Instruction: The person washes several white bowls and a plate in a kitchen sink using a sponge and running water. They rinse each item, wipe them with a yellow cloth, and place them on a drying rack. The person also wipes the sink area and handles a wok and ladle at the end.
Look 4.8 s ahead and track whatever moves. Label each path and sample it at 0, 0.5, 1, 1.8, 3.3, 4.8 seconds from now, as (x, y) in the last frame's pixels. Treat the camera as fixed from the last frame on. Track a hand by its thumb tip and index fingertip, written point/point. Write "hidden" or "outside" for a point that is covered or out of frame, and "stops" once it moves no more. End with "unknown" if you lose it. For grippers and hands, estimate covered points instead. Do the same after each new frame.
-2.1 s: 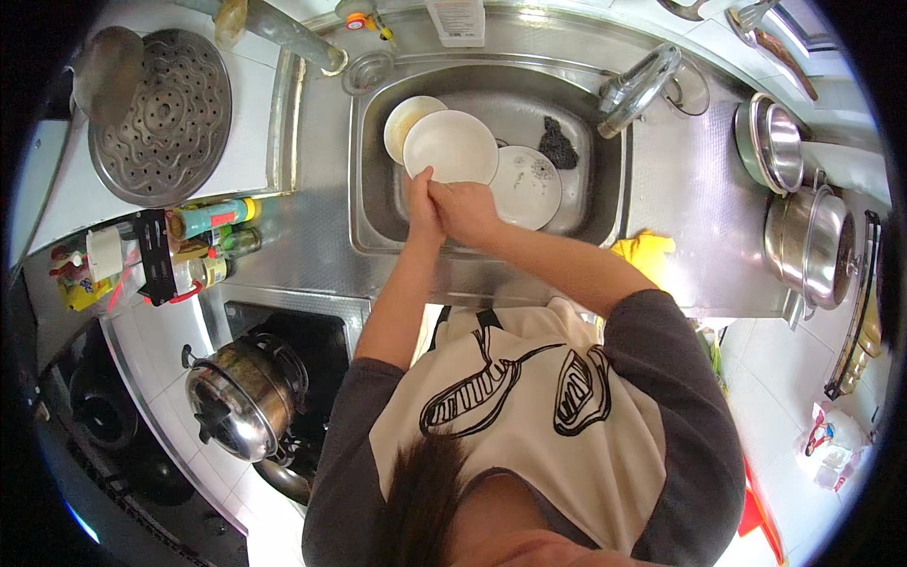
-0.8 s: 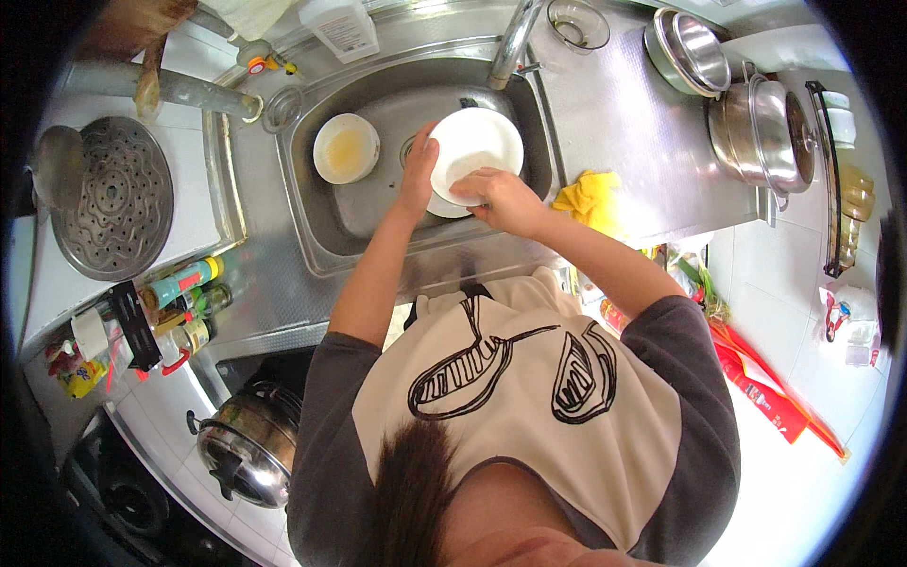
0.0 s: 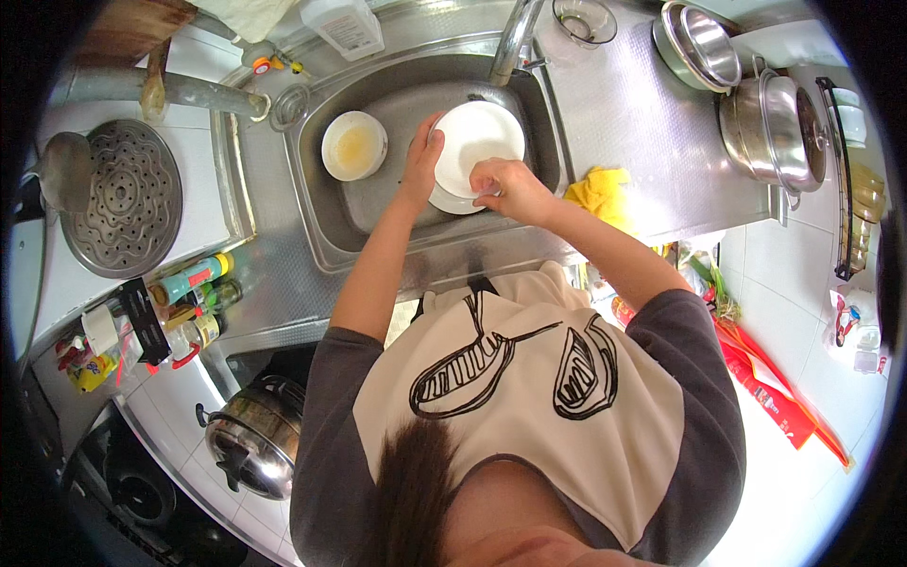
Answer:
small white bowl: (476, 146) (452, 151) (455, 144) (444, 181) (421, 150) (391, 194)
white plate with gray pattern: (453, 203) (453, 203) (453, 203) (453, 203) (467, 159) (430, 139)
left hand: (438, 130)/(445, 117) (432, 151)/(427, 135) (433, 163)/(424, 137) (424, 185)/(419, 175) (439, 187)/(408, 158) (433, 185)/(421, 173)
right hand: (481, 202)/(481, 188) (480, 190)/(468, 177) (448, 198)/(440, 179) (469, 212)/(457, 205) (475, 181)/(474, 172) (458, 169)/(464, 178)

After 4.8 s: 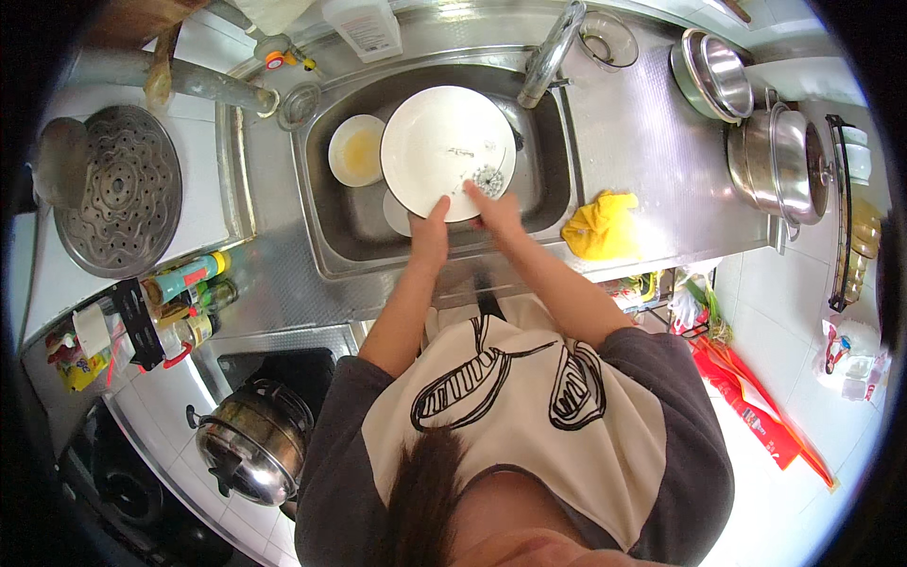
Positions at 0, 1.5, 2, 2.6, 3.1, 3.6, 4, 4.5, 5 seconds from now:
white plate with gray pattern: (448, 153) (450, 145) (466, 161) (470, 158) (474, 177) (496, 171) stops
white bowl with smooth rim: (357, 150) (357, 150) (357, 150) (357, 150) (357, 150) (362, 152) (367, 151) (436, 164) (422, 162)
left hand: (443, 198)/(429, 183) (450, 202)/(449, 183) (446, 206)/(439, 176) (451, 203)/(444, 178) (449, 203)/(453, 202) (377, 170)/(386, 175) (375, 183)/(369, 178) (422, 194)/(412, 168) (404, 180)/(400, 165)
right hand: (469, 183)/(473, 192) (491, 166)/(498, 167) (509, 165)/(514, 168) (505, 171)/(510, 176) (516, 169)/(523, 176) (532, 181)/(538, 182) (533, 181)/(539, 173) (463, 200)/(452, 185) (450, 211)/(445, 201)

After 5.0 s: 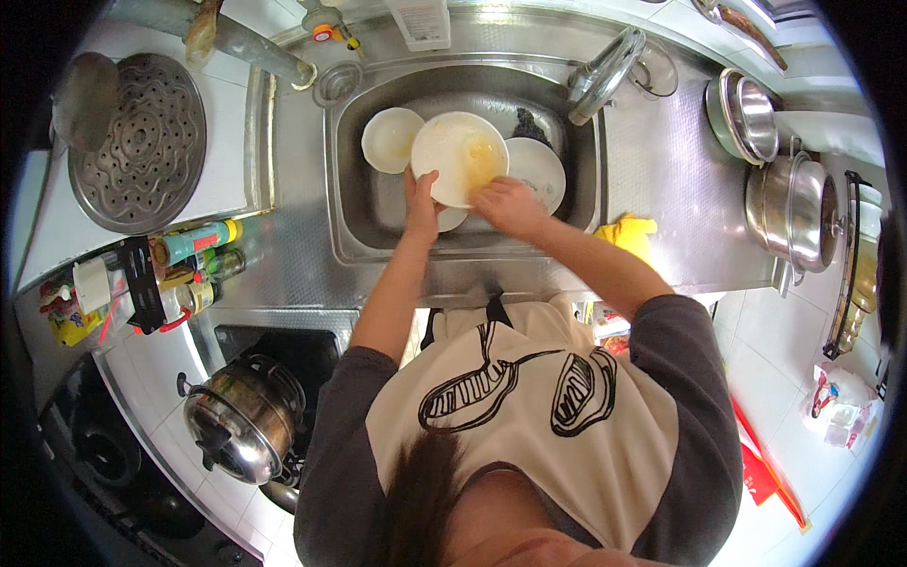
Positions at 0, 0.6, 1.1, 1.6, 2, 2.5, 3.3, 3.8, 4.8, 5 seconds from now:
white bowl with smooth rim: (459, 159) (460, 165) (465, 168) (455, 179) (459, 175) (481, 160) (495, 157) (496, 164) (494, 179) (499, 158)
steel wool scourer: (529, 126) (529, 126) (529, 126) (531, 137) (529, 142) (452, 193) (467, 184) (488, 188) (494, 190) (459, 192)
left hand: (435, 173)/(432, 158) (429, 172)/(425, 157) (435, 185)/(426, 170) (430, 201)/(422, 188) (426, 183)/(425, 181) (437, 157)/(448, 154) (457, 161)/(456, 152) (460, 160)/(458, 150) (455, 168)/(454, 152) (451, 170)/(449, 156)
right hand: (477, 211)/(473, 200) (485, 201)/(473, 192) (543, 141)/(531, 125) (529, 153)/(538, 154) (529, 158)/(542, 158) (475, 213)/(461, 192) (492, 205)/(481, 190) (509, 209)/(497, 198) (506, 211)/(498, 200) (474, 214)/(464, 191)

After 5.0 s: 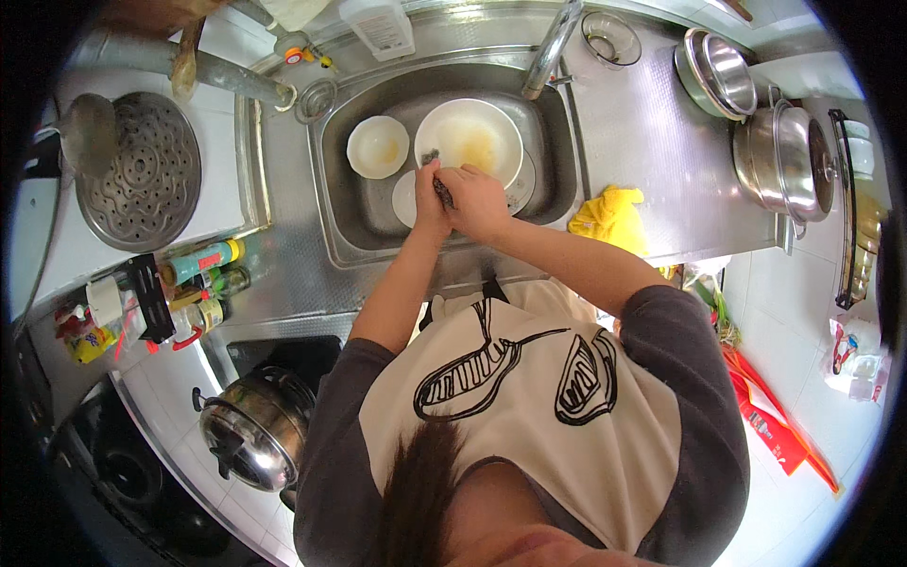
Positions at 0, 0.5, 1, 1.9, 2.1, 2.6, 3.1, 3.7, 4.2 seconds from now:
white bowl with smooth rim: (469, 145) (447, 156) (438, 168) (423, 135) (479, 164) (496, 175) (490, 184) stops
white bowl with green floral pattern: (378, 147) (378, 147) (378, 147) (378, 147) (378, 147) (378, 147) (378, 147) (389, 141) (476, 119)
steel wool scourer: (439, 184) (470, 170) (479, 143) (537, 181) (547, 184) (566, 194) (559, 187) (548, 196) (463, 128)
left hand: (430, 165)/(428, 153) (424, 163)/(423, 155) (422, 186)/(421, 175) (436, 160)/(450, 149) (473, 189)/(468, 171) (486, 192)/(477, 179) (463, 186)/(456, 183) (393, 167)/(385, 156) (440, 127)/(453, 124)
right hand: (457, 203)/(444, 182) (482, 187)/(479, 182) (509, 158)/(495, 145) (538, 190)/(536, 172) (548, 194)/(547, 176) (566, 201)/(566, 185) (557, 196)/(558, 178) (559, 199)/(554, 167) (475, 153)/(462, 118)

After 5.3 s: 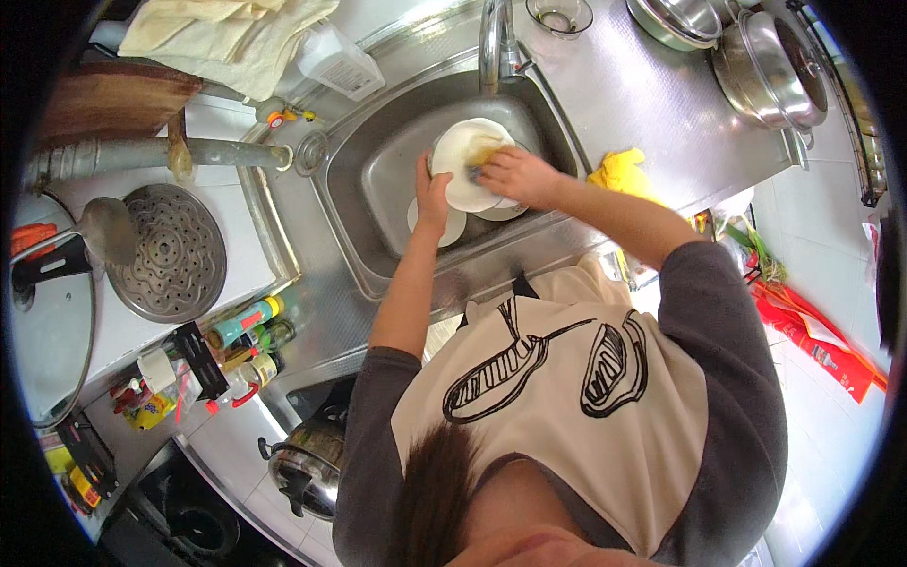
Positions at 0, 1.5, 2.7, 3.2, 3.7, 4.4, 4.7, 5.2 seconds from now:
white bowl with green floral pattern: (471, 164) (461, 160) (462, 148) (472, 138) (481, 127) (483, 129) (493, 113) (487, 145)
steel wool scourer: (479, 170) (457, 187) (507, 185) stops
left hand: (445, 174)/(440, 154) (438, 175)/(433, 161) (465, 170)/(436, 140) (440, 149)/(439, 145) (447, 141)/(455, 136) (506, 151)/(464, 124) (513, 138)/(499, 112) (453, 144)/(468, 139)
right hand: (492, 193)/(478, 182) (479, 204)/(466, 193) (532, 142)/(528, 116) (523, 65)/(522, 61) (525, 73)/(522, 71) (490, 111)/(483, 116) (517, 106)/(503, 126) (507, 114)/(499, 136)

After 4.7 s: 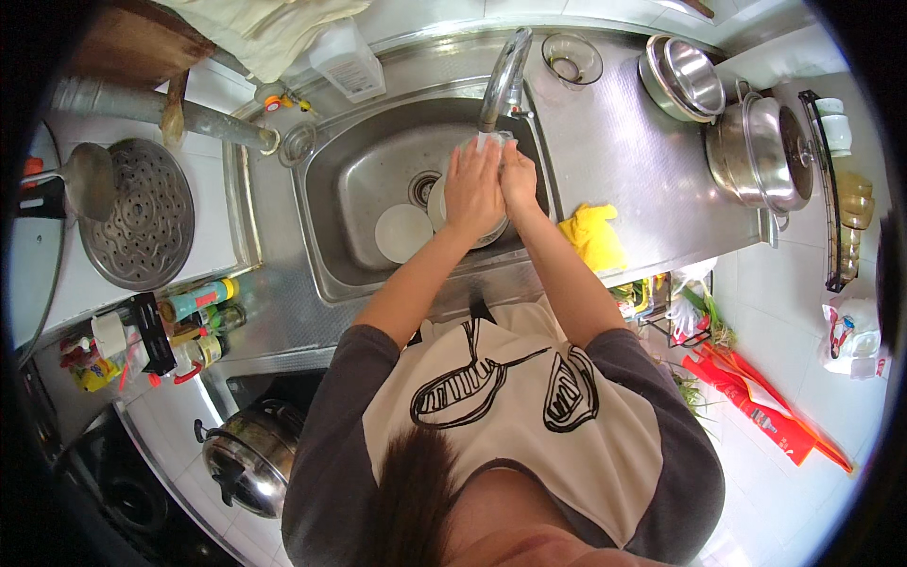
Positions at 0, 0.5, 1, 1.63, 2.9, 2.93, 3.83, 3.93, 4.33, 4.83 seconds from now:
white bowl with green floral pattern: (485, 147) (471, 175) (447, 165) (459, 164) (448, 187) (453, 187) (461, 207) (461, 191) (461, 169) (464, 171)
left hand: (497, 174)/(490, 147) (438, 166)/(452, 164) (428, 175)/(432, 169) (434, 187)/(438, 177) (425, 200)/(436, 194) (426, 199)/(437, 194) (460, 163)/(458, 151) (452, 150)/(458, 147) (423, 168)/(445, 160) (453, 170)/(428, 165)
right hand: (508, 143)/(489, 159) (497, 149)/(484, 169) (466, 208)/(452, 191) (454, 223)/(450, 209) (445, 223)/(443, 205) (437, 225)/(434, 211) (476, 166)/(466, 191) (478, 164)/(469, 185) (492, 154)/(476, 162) (448, 204)/(449, 195)

